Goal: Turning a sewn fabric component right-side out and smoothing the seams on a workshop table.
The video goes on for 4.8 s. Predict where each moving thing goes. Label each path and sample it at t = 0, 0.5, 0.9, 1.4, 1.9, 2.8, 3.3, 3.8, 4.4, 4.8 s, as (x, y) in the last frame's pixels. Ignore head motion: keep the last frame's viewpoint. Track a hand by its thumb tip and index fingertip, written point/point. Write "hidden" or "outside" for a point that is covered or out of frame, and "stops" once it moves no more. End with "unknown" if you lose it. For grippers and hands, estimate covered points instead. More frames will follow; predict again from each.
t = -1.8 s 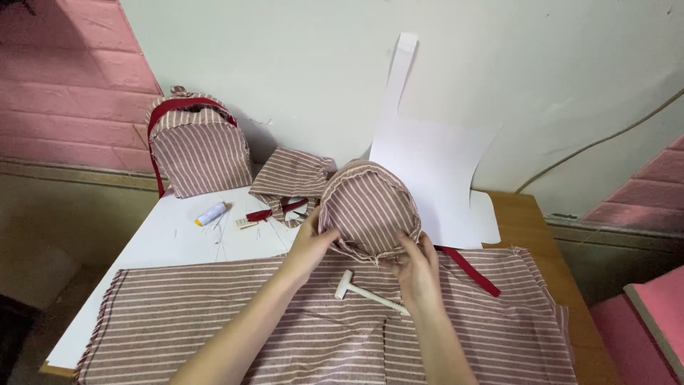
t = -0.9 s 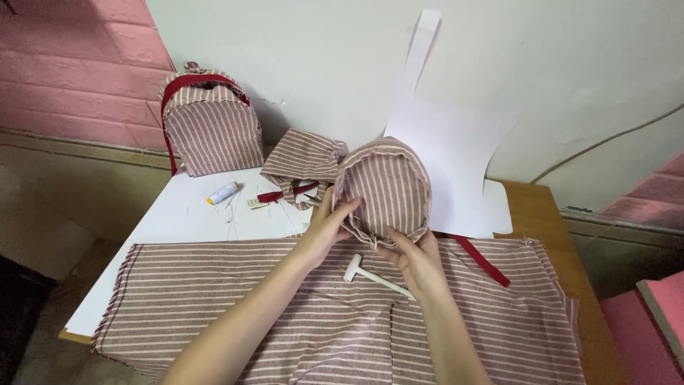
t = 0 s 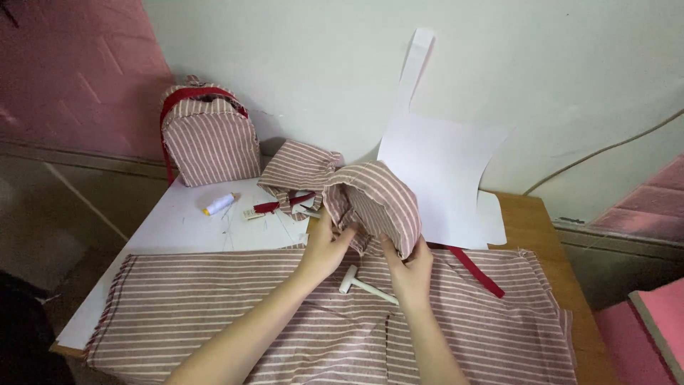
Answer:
round striped fabric pouch: (372, 210) (376, 216) (374, 219) (377, 207) (372, 210) (357, 216) (368, 217) (366, 223) (382, 219) (376, 206)
left hand: (357, 225)/(348, 199) (348, 229)/(351, 204) (342, 229)/(348, 208) (340, 216)/(345, 198) (323, 203)/(329, 202) (315, 186)/(323, 185) (343, 203)/(333, 175) (339, 222)/(341, 200) (359, 221)/(334, 186) (340, 203)/(337, 184)
right hand: (383, 239)/(396, 224) (383, 229)/(397, 219) (380, 234)/(395, 225) (388, 235)/(405, 233) (383, 245)/(399, 237) (368, 243)/(395, 226) (384, 236)/(402, 219) (397, 251)/(397, 239) (404, 242)/(417, 232) (390, 230)/(408, 218)

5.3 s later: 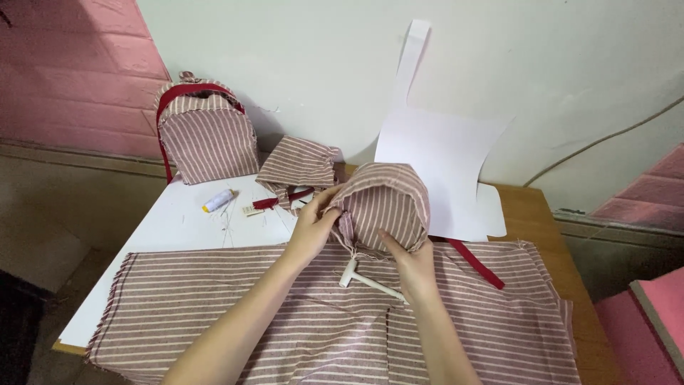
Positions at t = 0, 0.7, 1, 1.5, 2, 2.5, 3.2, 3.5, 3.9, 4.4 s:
round striped fabric pouch: (379, 209) (380, 213) (377, 205) (377, 224) (382, 230) (377, 236) (377, 242) (380, 242) stops
left hand: (342, 215)/(346, 190) (344, 223)/(350, 195) (339, 209)/(345, 189) (348, 224)/(350, 192) (354, 238)/(364, 200) (361, 230)/(363, 217) (373, 240)/(374, 209) (369, 234)/(370, 225) (363, 229)/(365, 214) (360, 228)/(360, 219)
right hand: (378, 236)/(398, 213) (386, 225)/(400, 207) (382, 228)/(397, 213) (413, 221)/(427, 207) (404, 230)/(427, 218) (402, 261)/(401, 222) (392, 257)/(391, 243) (387, 248)/(394, 233) (391, 243)/(403, 231) (392, 245)/(405, 219)

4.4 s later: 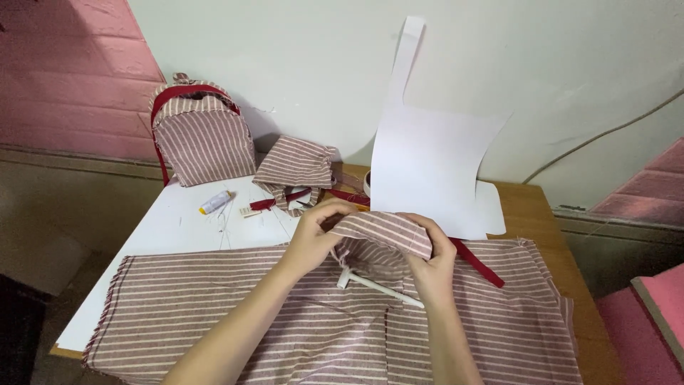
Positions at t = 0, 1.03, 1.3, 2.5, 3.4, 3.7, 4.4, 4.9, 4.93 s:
round striped fabric pouch: (382, 243) (381, 246) (383, 244) (386, 244) (384, 243) (372, 235) (376, 235) (372, 233) (371, 232)
left hand: (358, 227)/(357, 218) (348, 229)/(362, 213) (352, 226)/(358, 212) (355, 229)/(367, 208) (357, 224)/(365, 208) (344, 213)/(351, 197) (349, 227)/(355, 200) stops
right hand: (390, 244)/(402, 218) (397, 241)/(399, 223) (407, 243)/(403, 223) (410, 251)/(413, 220) (392, 252)/(407, 221) (391, 240)/(401, 225) (411, 236)/(412, 211) (406, 237)/(416, 202) (403, 236)/(414, 202)

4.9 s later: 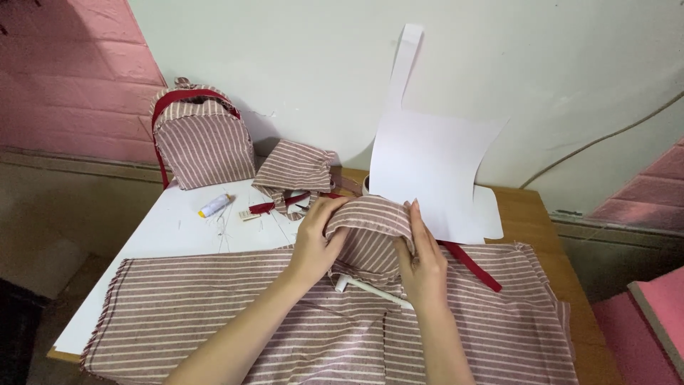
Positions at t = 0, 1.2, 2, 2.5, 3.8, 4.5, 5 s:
round striped fabric pouch: (370, 235) (368, 228) (373, 232) (378, 235) (382, 247) (386, 248) (379, 228)
left hand: (347, 228)/(350, 202) (344, 226)/(343, 197) (352, 228)/(351, 202) (355, 231)/(356, 209) (358, 231)/(360, 209) (328, 212)/(360, 208) (351, 215)/(345, 187)
right hand: (402, 240)/(412, 206) (405, 232)/(417, 208) (411, 232)/(418, 205) (410, 239)/(414, 210) (417, 236)/(425, 203) (429, 231)/(430, 213) (395, 239)/(426, 204)

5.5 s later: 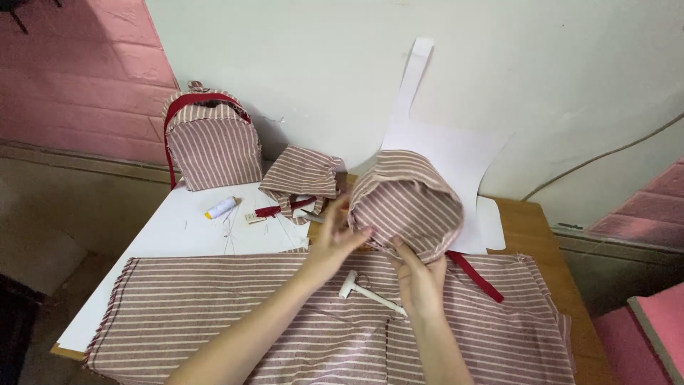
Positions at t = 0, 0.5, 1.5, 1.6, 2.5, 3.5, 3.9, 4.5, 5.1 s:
round striped fabric pouch: (405, 206) (387, 212) (391, 209) (392, 208) (372, 216) (375, 243) (381, 222) (388, 216) (393, 217)
left hand: (380, 231)/(356, 194) (358, 228)/(351, 207) (359, 241)/(362, 233) (360, 243)/(365, 230) (342, 215)/(337, 194) (363, 241)/(366, 230) (366, 242)/(365, 232) (366, 250)/(365, 251) (353, 224)/(355, 205)
right hand: (396, 238)/(417, 219) (385, 245)/(415, 225) (388, 242)/(424, 225) (389, 243)/(425, 225) (377, 248)/(404, 226) (386, 248)/(401, 232) (386, 247)/(397, 234) (387, 241)/(406, 228) (393, 240)/(409, 226)

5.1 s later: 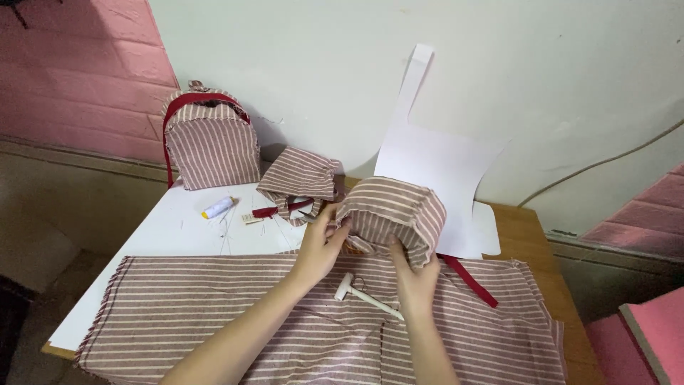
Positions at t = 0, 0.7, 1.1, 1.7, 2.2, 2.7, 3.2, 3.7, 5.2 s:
round striped fabric pouch: (390, 220) (400, 229) (398, 226) (397, 224) (396, 226) (405, 225) (397, 228) (394, 233) (375, 246)
left hand: (350, 226)/(353, 208) (357, 246)/(361, 218) (354, 243)/(357, 217) (357, 247)/(361, 232) (355, 244)/(360, 220) (362, 253)/(352, 215) (363, 247)/(362, 228) (360, 248)/(368, 235) (347, 234)/(334, 210)
right hand: (390, 243)/(407, 229) (393, 242)/(424, 229) (391, 244)/(423, 227) (384, 244)/(421, 221) (383, 244)/(420, 223) (391, 240)/(428, 221) (390, 244)/(418, 227) (388, 246)/(418, 224) (419, 259)/(433, 261)

